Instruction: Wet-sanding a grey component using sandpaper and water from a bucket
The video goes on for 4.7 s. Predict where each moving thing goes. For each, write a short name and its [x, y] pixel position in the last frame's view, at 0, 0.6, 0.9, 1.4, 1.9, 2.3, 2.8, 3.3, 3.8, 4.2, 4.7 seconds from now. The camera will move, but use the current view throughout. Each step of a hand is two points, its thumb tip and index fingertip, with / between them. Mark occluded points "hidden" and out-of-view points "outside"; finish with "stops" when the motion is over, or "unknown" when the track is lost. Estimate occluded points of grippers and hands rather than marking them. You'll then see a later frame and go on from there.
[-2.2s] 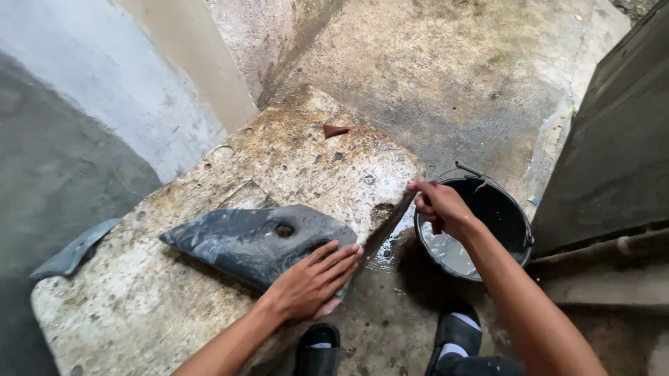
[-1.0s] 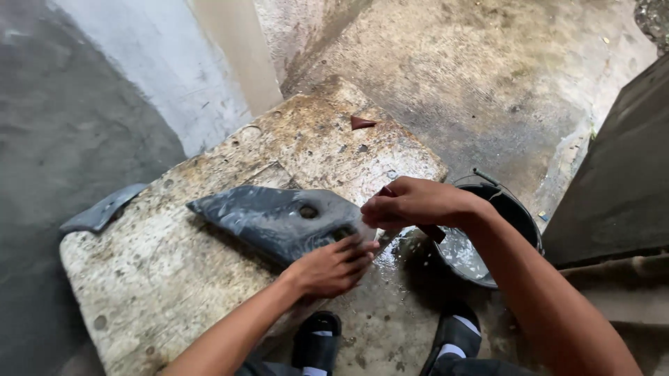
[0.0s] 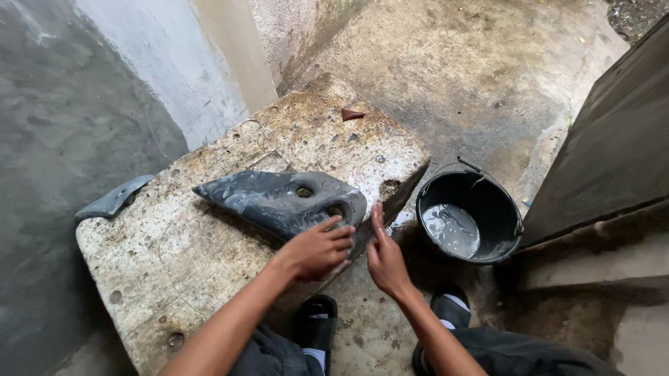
grey pointed plastic component with two holes: [282, 204] [293, 213] [290, 211] [262, 227] [259, 230] [259, 231] [261, 229] [253, 230] stops
black bucket: [469, 217] [469, 217] [469, 217] [452, 212] [422, 254] stops
folded reddish sandpaper sheet: [377, 216] hidden hidden hidden hidden [411, 288] [369, 245] [356, 242] [358, 245] [363, 253] [359, 244]
left hand: [347, 259]/[345, 251] [331, 214]/[323, 190] [327, 209]/[320, 190] [303, 223]/[291, 212] [300, 226]/[285, 217] [303, 226]/[281, 217] [306, 222]/[281, 214] [313, 222]/[304, 204] [349, 259]/[345, 256] [353, 263]/[343, 260] [357, 257]/[355, 258]
right hand: [371, 245]/[371, 203] [383, 252]/[384, 228] [381, 253]/[376, 235] [435, 255]/[430, 249] [396, 291]/[390, 284] [392, 255]/[393, 259] [362, 235]/[370, 233] [369, 229]/[368, 229] [365, 247]/[364, 250] [361, 267]/[349, 257] [369, 253]/[360, 236]

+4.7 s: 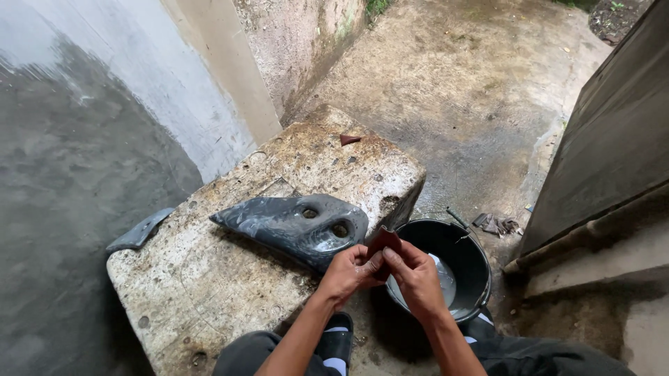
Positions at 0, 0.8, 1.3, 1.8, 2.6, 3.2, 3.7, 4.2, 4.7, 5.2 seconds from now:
folded reddish sandpaper sheet: [383, 248] [361, 270] [370, 257] [360, 237] [340, 274] [360, 246] [367, 241] [368, 241] [363, 241] [357, 254]
left hand: [380, 258]/[378, 261] [366, 256]/[358, 244] [326, 220]/[315, 205] stops
right hand: [391, 255]/[383, 240] [362, 285]/[357, 286] [379, 268]/[373, 248] [355, 252]/[364, 235] [336, 295]/[342, 271] [354, 264]/[364, 248] [359, 258]/[365, 243] [358, 257]/[364, 243] [355, 260]/[363, 246] [349, 274]/[356, 257]

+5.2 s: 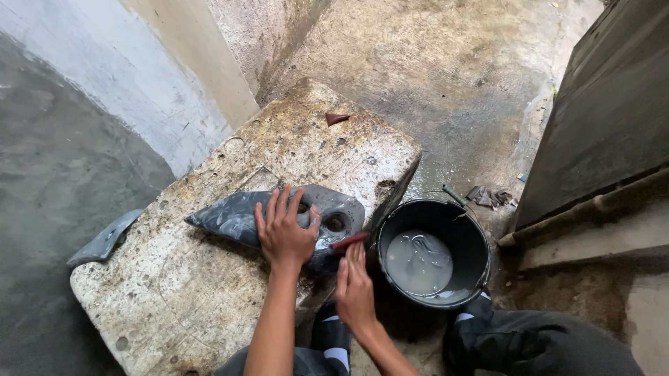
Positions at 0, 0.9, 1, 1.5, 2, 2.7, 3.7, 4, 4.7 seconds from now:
folded reddish sandpaper sheet: [350, 242] [346, 231] [335, 257] [341, 257] [342, 255] [357, 234] [333, 262] [359, 227] [331, 257]
right hand: [343, 265]/[350, 246] [342, 255]/[348, 234] [334, 282]/[337, 259] [339, 280]/[342, 257] [339, 277]/[343, 256] [350, 254]/[355, 238] [333, 286]/[333, 267] [350, 248]/[355, 236] [331, 280]/[332, 262]

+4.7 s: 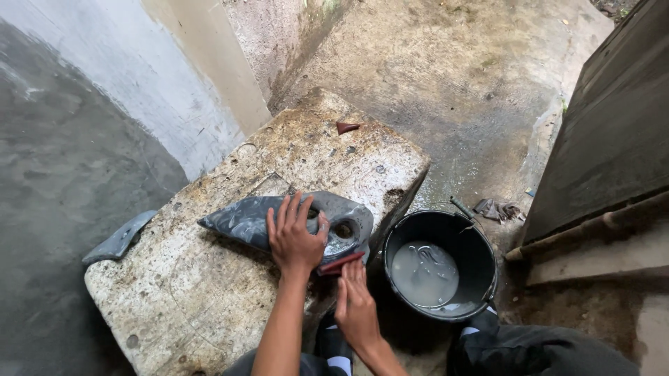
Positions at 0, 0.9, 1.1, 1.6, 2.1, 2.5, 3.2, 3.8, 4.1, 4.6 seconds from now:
folded reddish sandpaper sheet: [342, 263] [344, 265] [363, 223] [367, 217] [370, 239] [367, 244] [366, 257] [349, 273] [340, 282] hidden
right hand: [341, 286]/[342, 268] [344, 288]/[345, 269] [361, 244]/[365, 227] [363, 236]/[369, 218] [362, 260]/[367, 245] [364, 262]/[365, 247] [352, 269]/[368, 250] [349, 254]/[370, 239] [326, 285]/[355, 259] [331, 276]/[361, 254]

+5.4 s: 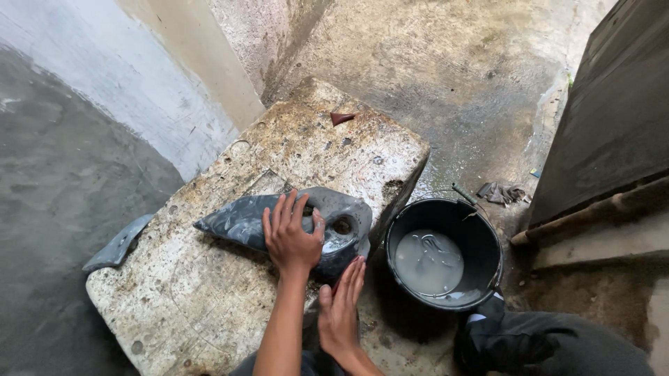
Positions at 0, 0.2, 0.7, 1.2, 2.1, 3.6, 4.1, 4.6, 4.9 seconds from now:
right hand: [329, 283]/[355, 257] [354, 248]/[373, 235] [362, 243]/[376, 231] [358, 247]/[375, 234] [359, 243]/[377, 233] [352, 266]/[370, 249] [345, 277]/[365, 254] [327, 287]/[356, 257] [352, 244]/[378, 225]

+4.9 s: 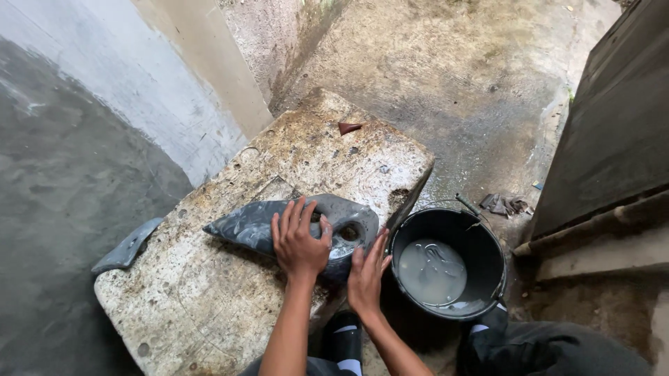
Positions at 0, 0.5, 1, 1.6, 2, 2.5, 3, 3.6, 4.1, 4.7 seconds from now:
grey pointed plastic component with two holes: [295, 233] [296, 233] [297, 231] [298, 232] [298, 233] [297, 233] [295, 234] [307, 239] stops
left hand: [321, 221]/[314, 204] [323, 220]/[314, 205] [323, 220]/[314, 203] [323, 221]/[316, 204] [323, 221]/[314, 204] [323, 220]/[315, 204] [331, 220]/[321, 198] [350, 228]/[337, 203] [365, 244]/[340, 205] [364, 243]/[339, 206]
right hand: [358, 250]/[383, 233] [359, 267]/[378, 243] [358, 287]/[373, 260] [366, 269]/[375, 247] [364, 267]/[375, 251] [376, 255]/[377, 244] [378, 254]/[376, 246] [384, 269]/[383, 257] [389, 256]/[387, 250] [359, 290]/[382, 267]

